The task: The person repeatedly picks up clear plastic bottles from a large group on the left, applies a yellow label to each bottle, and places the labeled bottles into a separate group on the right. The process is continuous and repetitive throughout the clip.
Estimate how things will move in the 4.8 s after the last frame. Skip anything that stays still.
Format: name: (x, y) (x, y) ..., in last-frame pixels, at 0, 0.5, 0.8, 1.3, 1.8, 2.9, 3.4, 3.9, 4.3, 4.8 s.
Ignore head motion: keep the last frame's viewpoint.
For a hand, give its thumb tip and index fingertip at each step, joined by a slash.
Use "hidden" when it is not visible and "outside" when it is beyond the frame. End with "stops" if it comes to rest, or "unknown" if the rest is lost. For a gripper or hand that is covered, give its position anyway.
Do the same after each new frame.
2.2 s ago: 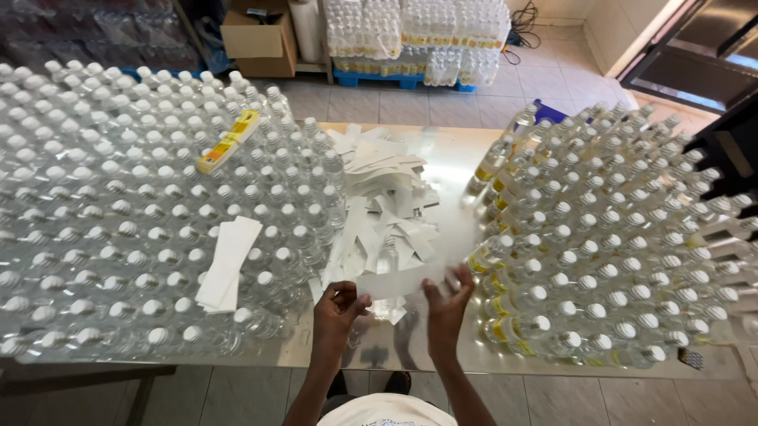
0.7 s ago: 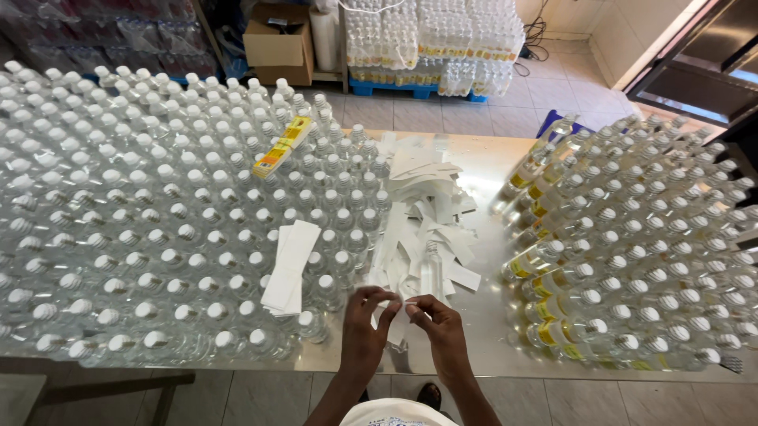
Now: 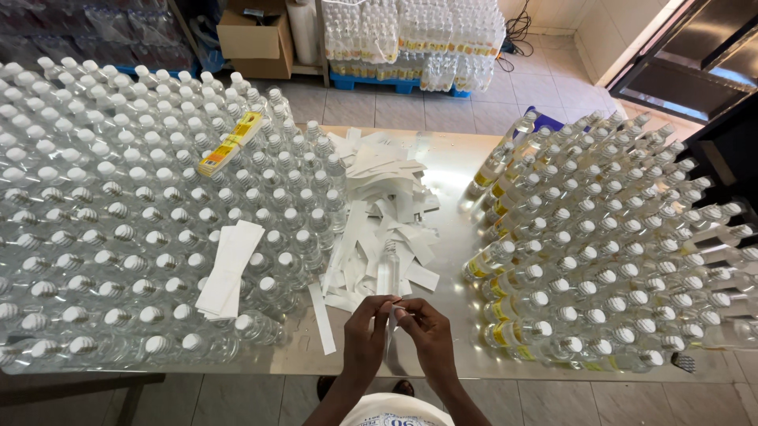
yellow bottle label: (392, 319) (421, 295) (434, 291) (414, 289) (407, 307) (426, 279) (385, 288) (388, 295) stops
left hand: (387, 305)/(396, 301) (374, 285)/(388, 288) (370, 304)/(377, 297) (404, 286)/(407, 288) (418, 290)/(420, 288) (332, 291)/(333, 286) (406, 307)/(404, 282) (383, 300)/(383, 306) (378, 301)/(376, 306) (378, 304)/(374, 310)
right hand: (397, 313)/(394, 310) (446, 295)/(443, 293) (462, 278)/(458, 271) (421, 285)/(424, 275) (422, 283)/(414, 289) (444, 271)/(458, 265) (397, 298)/(397, 303) (395, 294)/(395, 302) (396, 298)/(399, 308) (394, 300)/(398, 309)

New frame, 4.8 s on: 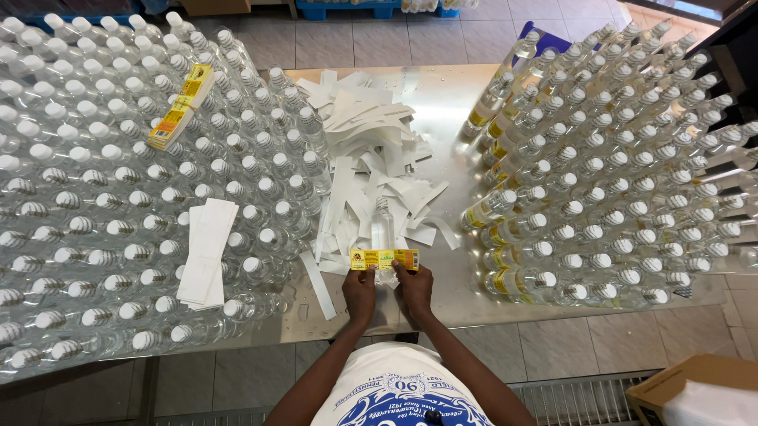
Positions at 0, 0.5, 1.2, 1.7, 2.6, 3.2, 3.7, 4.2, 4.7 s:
clear plastic bottle with white cap: (383, 239) (383, 239) (385, 238) (369, 235) (476, 273) (494, 255) stops
clear plastic bottle with white cap: (277, 244) (277, 244) (277, 244) (277, 244) (277, 244) (277, 244) (277, 244) (301, 260) (382, 214)
yellow bottle label: (384, 259) (386, 260) (395, 257) (395, 251) (461, 274) (479, 258) stops
left hand: (373, 265)/(370, 271) (374, 265)/(352, 262) (378, 261)/(361, 250) (399, 259)/(384, 237) (382, 290)/(384, 268) (204, 271)/(166, 262) (195, 270)/(181, 268) (185, 266)/(176, 267) (188, 264)/(173, 263)
right hand: (391, 261)/(396, 269) (387, 263)/(397, 261) (390, 264)/(404, 254) (384, 279)/(435, 235) (451, 278)/(489, 274) (360, 287)/(353, 267) (254, 293)/(272, 260) (288, 283)/(311, 257) (368, 231)/(395, 222)

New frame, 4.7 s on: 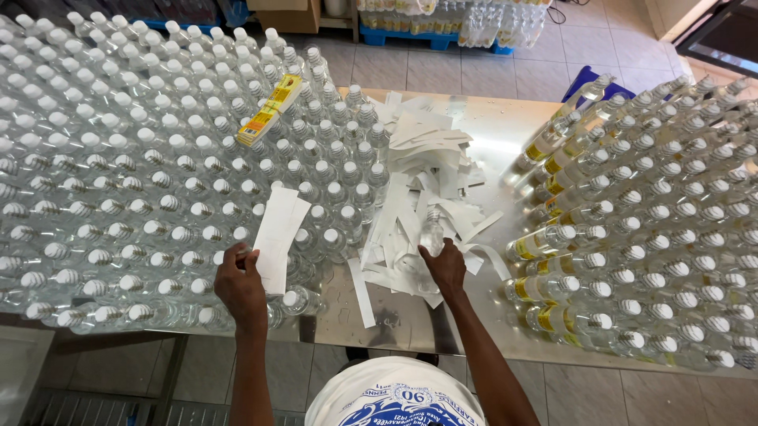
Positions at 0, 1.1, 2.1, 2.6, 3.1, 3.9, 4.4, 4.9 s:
yellow bottle label: (272, 234) (267, 230) (476, 258) (452, 278) (449, 279) (475, 281) (455, 288) (458, 298)
left hand: (257, 251)/(245, 247) (261, 243)/(246, 232) (441, 273)/(431, 257) (452, 268)/(452, 258) (444, 277)/(439, 264) (445, 303)/(436, 282) (452, 290)/(447, 270) (452, 283)/(446, 269)
right hand: (418, 246)/(444, 241) (410, 265)/(413, 258) (489, 253)/(499, 243) (454, 279)/(456, 261) (451, 286)/(456, 267) (513, 275)/(512, 273) (447, 298)/(454, 277) (465, 287)/(462, 273)

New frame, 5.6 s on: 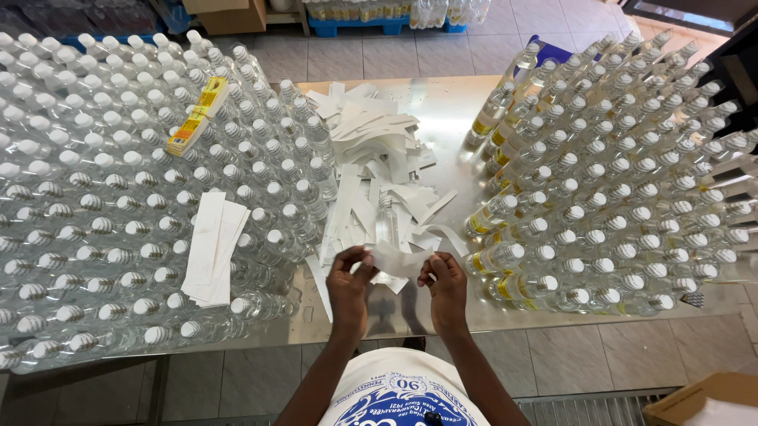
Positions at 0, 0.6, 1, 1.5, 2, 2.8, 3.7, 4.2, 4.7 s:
yellow bottle label: (398, 260) (388, 280) (401, 257) (410, 283) (430, 247) (406, 253) (385, 248) (390, 251) (388, 255)
white label backing strip: hidden hidden hidden hidden (352, 259) (331, 253) stops
left hand: (369, 259)/(362, 248) (388, 255)/(380, 235) (407, 273)/(395, 241) (393, 260)/(402, 256) (318, 266)/(324, 265) (407, 259)/(406, 254) (376, 248)/(371, 253) (380, 254)/(374, 259) (378, 258)/(374, 262)
right hand: (431, 259)/(426, 260) (400, 262)/(399, 257) (411, 254)/(403, 249) (407, 267)/(403, 268) (472, 249)/(467, 246) (427, 244)/(424, 236) (392, 267)/(394, 256) (400, 248)/(406, 252) (397, 250)/(406, 252)

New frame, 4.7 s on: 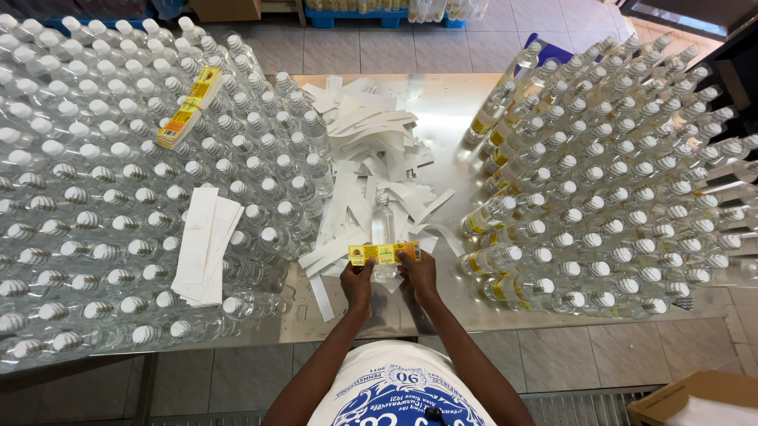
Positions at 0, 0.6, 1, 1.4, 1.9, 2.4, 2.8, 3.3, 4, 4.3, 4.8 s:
clear plastic bottle with white cap: (384, 233) (384, 233) (385, 234) (381, 229) (380, 221) (353, 253) (409, 273) (482, 296) (497, 286) stops
yellow bottle label: (384, 253) (385, 254) (383, 253) (381, 253) (395, 253) (394, 257) (409, 289) (469, 298) (481, 288) stops
left hand: (374, 257)/(370, 260) (375, 257)/(372, 261) (375, 254)/(371, 259) (371, 252)/(367, 256) (399, 271)/(370, 240) (401, 275)/(384, 251) (425, 296)/(420, 266) (400, 290)/(399, 265) (205, 257)/(179, 247) (197, 255)/(170, 246) (197, 251)/(176, 239)
right hand: (394, 249)/(403, 250) (393, 250)/(401, 251) (388, 249)/(403, 249) (386, 255)/(389, 252) (394, 265)/(400, 249) (394, 290)/(412, 264) (410, 296)/(418, 262) (459, 300)/(500, 293) (345, 281)/(342, 265) (330, 199)/(339, 166) (335, 176)/(347, 160)

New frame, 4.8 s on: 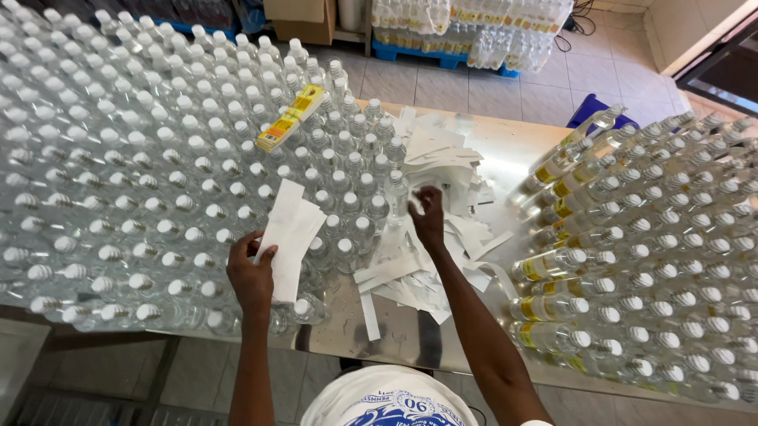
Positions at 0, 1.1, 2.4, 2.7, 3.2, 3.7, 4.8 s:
clear plastic bottle with white cap: (399, 195) (442, 243) (474, 259) stops
yellow bottle label: (278, 221) (280, 226) (476, 290) (474, 290) (487, 313) (480, 298) (466, 303)
left hand: (276, 248)/(261, 234) (263, 242)/(257, 241) (466, 287)/(463, 278) (472, 288)/(469, 277) (481, 299)/(484, 290) (475, 297)/(483, 292) (465, 284)/(457, 266)
right hand: (408, 201)/(422, 188) (423, 255)/(452, 253) (476, 305)/(486, 278) (476, 306)/(484, 287) (495, 293)/(487, 293) (499, 295)/(485, 299) (484, 298)/(480, 304)

